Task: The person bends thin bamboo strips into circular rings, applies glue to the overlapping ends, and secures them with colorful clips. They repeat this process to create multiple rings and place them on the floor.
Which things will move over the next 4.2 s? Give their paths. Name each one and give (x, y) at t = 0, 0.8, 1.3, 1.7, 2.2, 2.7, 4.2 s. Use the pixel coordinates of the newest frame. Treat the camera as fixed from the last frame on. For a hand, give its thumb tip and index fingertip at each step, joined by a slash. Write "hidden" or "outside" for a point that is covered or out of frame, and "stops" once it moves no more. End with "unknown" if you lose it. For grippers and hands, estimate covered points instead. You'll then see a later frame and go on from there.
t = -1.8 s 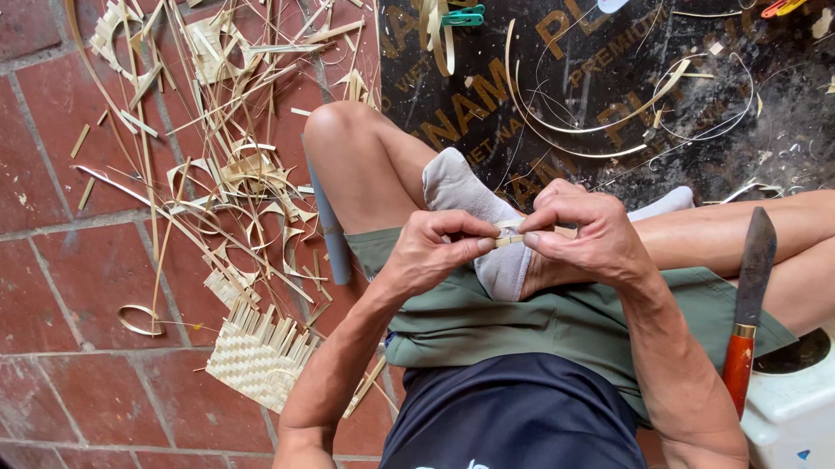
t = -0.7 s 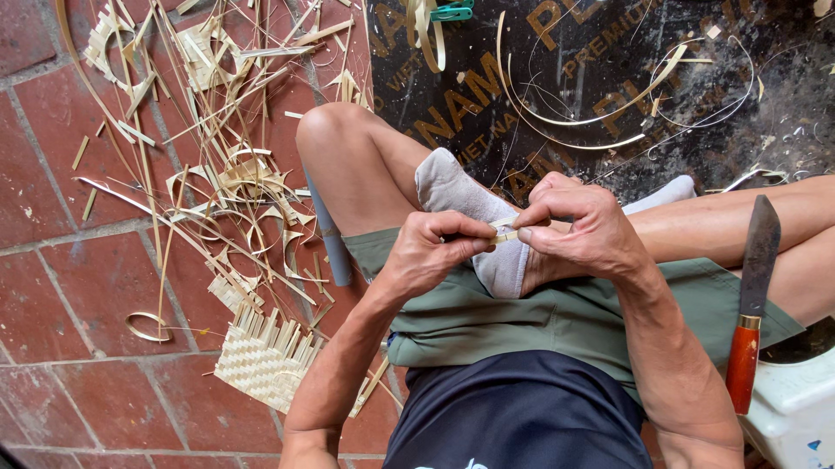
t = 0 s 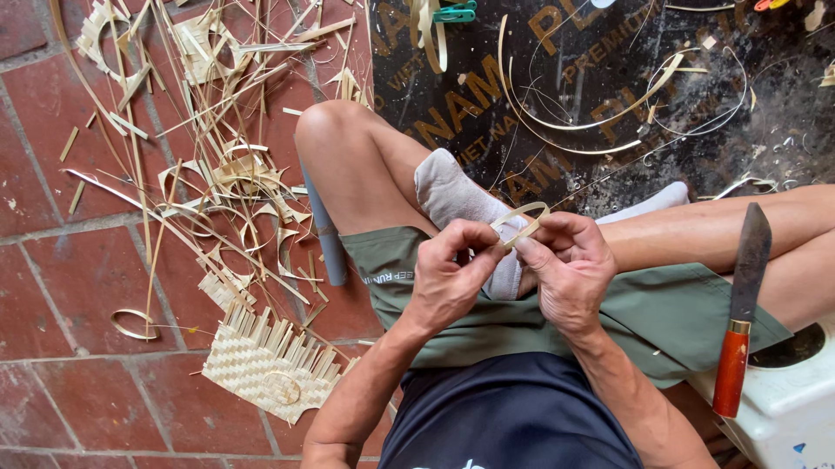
bamboo strip ring: (519, 224) (499, 209) (490, 216) (492, 214) (493, 206) (488, 209) (469, 177)
left hand: (502, 249)/(496, 241) (498, 253)/(484, 246) (489, 265)/(484, 238) (496, 268)/(495, 248) (495, 253)/(487, 234) (493, 258)/(489, 235) (481, 216)/(480, 196)
right hand: (527, 245)/(547, 222) (508, 247)/(520, 213) (495, 256)/(508, 239) (500, 258)/(511, 226) (495, 249)/(506, 205) (495, 249)/(506, 189) (531, 169)/(545, 138)

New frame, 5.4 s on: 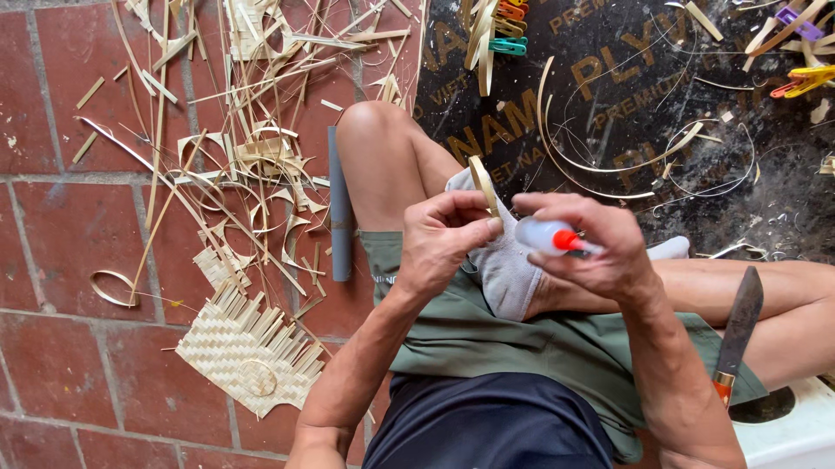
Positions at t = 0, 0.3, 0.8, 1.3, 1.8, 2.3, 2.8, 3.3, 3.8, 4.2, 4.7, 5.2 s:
bamboo strip ring: (483, 188) (486, 184) (502, 184) (520, 186) (528, 191) (533, 197) (547, 209) (514, 211) (496, 207) (513, 208) (548, 227) (614, 254)
glue bottle with red cap: (551, 237) (546, 233) (622, 230) (626, 232) (632, 240) (634, 240) (669, 226) (641, 75) (627, 67) stops
orange clothespin: hidden hidden hidden hidden hidden hidden hidden hidden hidden hidden outside (769, 328)
left hand: (494, 225)/(494, 203) (499, 219)/(496, 200) (518, 220)/(517, 193) (536, 230)/(534, 203) (544, 234)/(545, 208) (548, 238)/(546, 213) (550, 236)/(552, 209) (512, 240)/(513, 220) (485, 226)/(487, 202) (501, 225)/(504, 199) (537, 245)/(541, 218) (598, 294)/(604, 268)
right hand: (532, 258)/(540, 216) (529, 254)/(537, 209) (594, 245)/(629, 201) (602, 246)/(623, 203) (617, 252)/(632, 210) (621, 252)/(631, 211) (639, 247)/(675, 196) (605, 94)/(633, 65) (695, 126)/(711, 119) outside outside (785, 359)/(786, 325)

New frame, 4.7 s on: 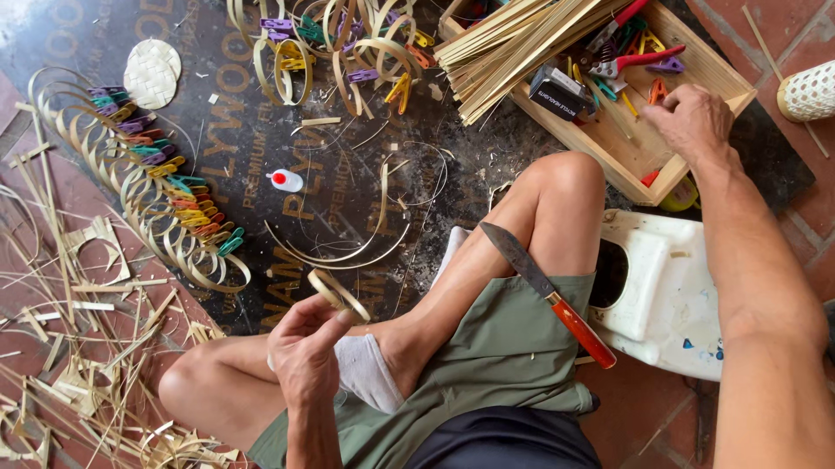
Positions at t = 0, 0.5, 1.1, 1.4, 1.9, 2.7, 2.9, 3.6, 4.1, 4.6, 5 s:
bamboo strip ring: (339, 296) (373, 278) (371, 292) (377, 295) (373, 293) (400, 384) (399, 382) (356, 353) (331, 312) (310, 308) (312, 305)
orange clothespin: (658, 92) (491, 225) (414, 303) (415, 307) (427, 292) (399, 330) (391, 330) (327, 313) (303, 285) (280, 273) (301, 276)
left hand: (344, 314)/(330, 296) (392, 309)/(386, 288) (397, 320)/(399, 298) (408, 323)/(406, 303) (365, 334)/(361, 318) (396, 364)/(384, 337) (390, 354)/(376, 335) (345, 332)/(338, 317) (320, 295)/(312, 287) (305, 287)/(291, 274) (300, 285)/(299, 272)
right hand: (644, 109)/(663, 103) (517, 233)/(493, 215) (441, 307)/(413, 293) (441, 305)/(413, 289) (445, 288)/(426, 277) (413, 298)/(410, 322) (395, 302)/(395, 325) (370, 318)/(369, 312) (339, 280)/(352, 288) (316, 274)/(311, 268) (335, 274)/(322, 254)

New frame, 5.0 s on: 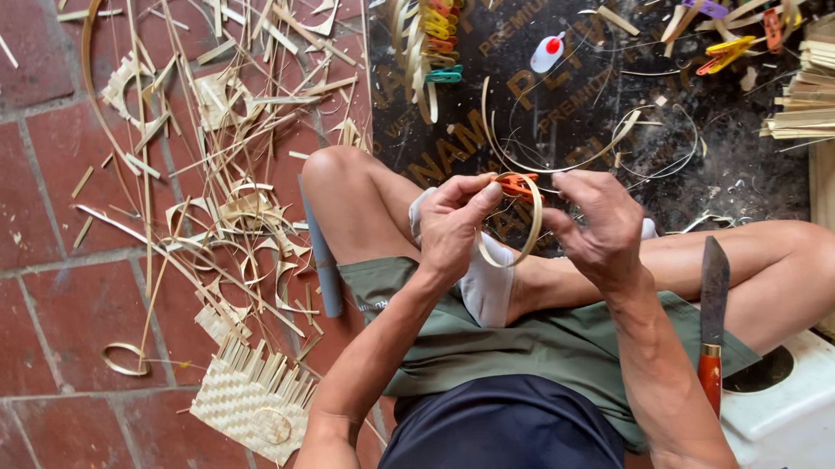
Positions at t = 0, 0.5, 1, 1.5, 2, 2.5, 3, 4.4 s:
bamboo strip ring: (509, 220) (496, 203) (490, 221) (466, 185) (431, 102) (429, 116) stops
orange clothespin: (515, 185) (480, 164) (478, 170) (471, 159) (451, 94) (451, 102) stops
curved bamboo strip: (500, 152) (500, 152) (500, 152) (500, 152) (500, 152) (500, 152) (515, 168) (476, 250)
left hand: (494, 189)/(496, 175) (473, 180)/(466, 164) (473, 211)/(476, 188) (452, 169)/(454, 160) (420, 188)/(411, 167) (430, 187)/(423, 169) (424, 187)/(419, 169) (455, 266)/(458, 255)
right hand: (541, 207)/(557, 183) (526, 165)/(528, 153) (503, 207)/(505, 195) (490, 171)/(496, 152) (470, 90)/(464, 85) (468, 95)/(461, 90) (539, 186)/(546, 189) (497, 257)/(495, 241)

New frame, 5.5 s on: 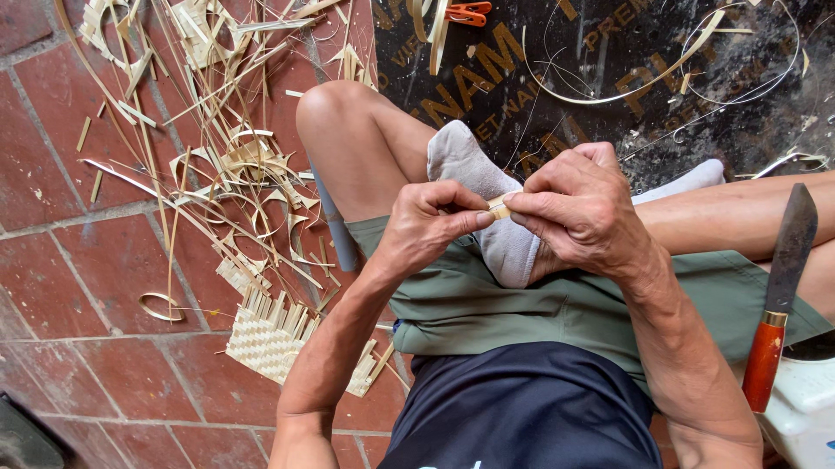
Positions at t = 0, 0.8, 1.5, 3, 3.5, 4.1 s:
curved bamboo strip: (504, 206) (529, 193) (597, 288) (643, 265) (643, 266) (758, 317)
knife with red handle: (779, 300) (779, 300) (779, 300) (669, 379) (667, 382) (782, 367)
left hand: (488, 217)/(487, 212) (506, 222)/(502, 202) (513, 146)/(501, 110) (626, 308)/(639, 298) (620, 309)/(628, 297) (617, 284)/(628, 287)
right hand: (510, 216)/(508, 201) (543, 205)/(561, 188) (667, 243)/(660, 243) (655, 330)/(638, 288) (664, 332)/(641, 289) outside/(815, 210)

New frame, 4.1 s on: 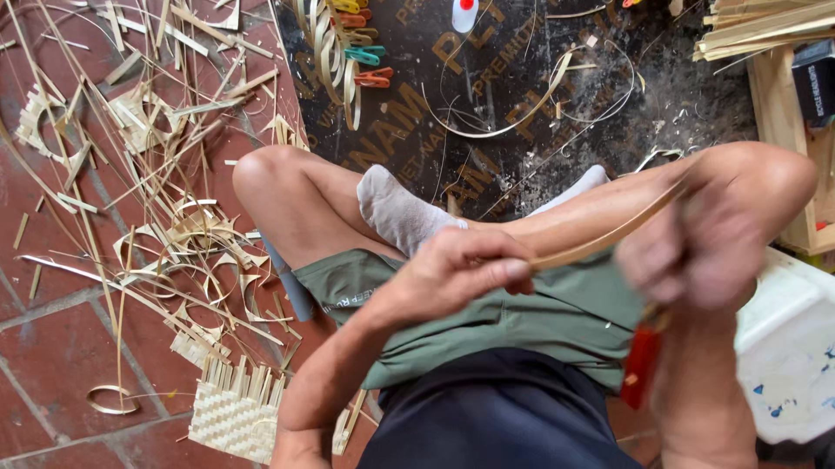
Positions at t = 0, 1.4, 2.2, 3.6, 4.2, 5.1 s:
curved bamboo strip: (574, 253) (611, 216) (622, 161) (517, 256) (483, 260) (440, 245)
knife with red handle: (656, 310) (541, 289) (590, 271) (649, 257) stops
left hand: (520, 268)/(531, 270) (516, 273)/(520, 278) (531, 242)/(554, 256) (438, 261)/(455, 240) (366, 210)/(335, 177) (420, 258)/(425, 246)
right hand: (674, 204)/(639, 183) (552, 297)/(527, 252) (593, 238)/(570, 214) (612, 200)/(590, 187) (574, 236)/(555, 229) (458, 247)/(459, 237)

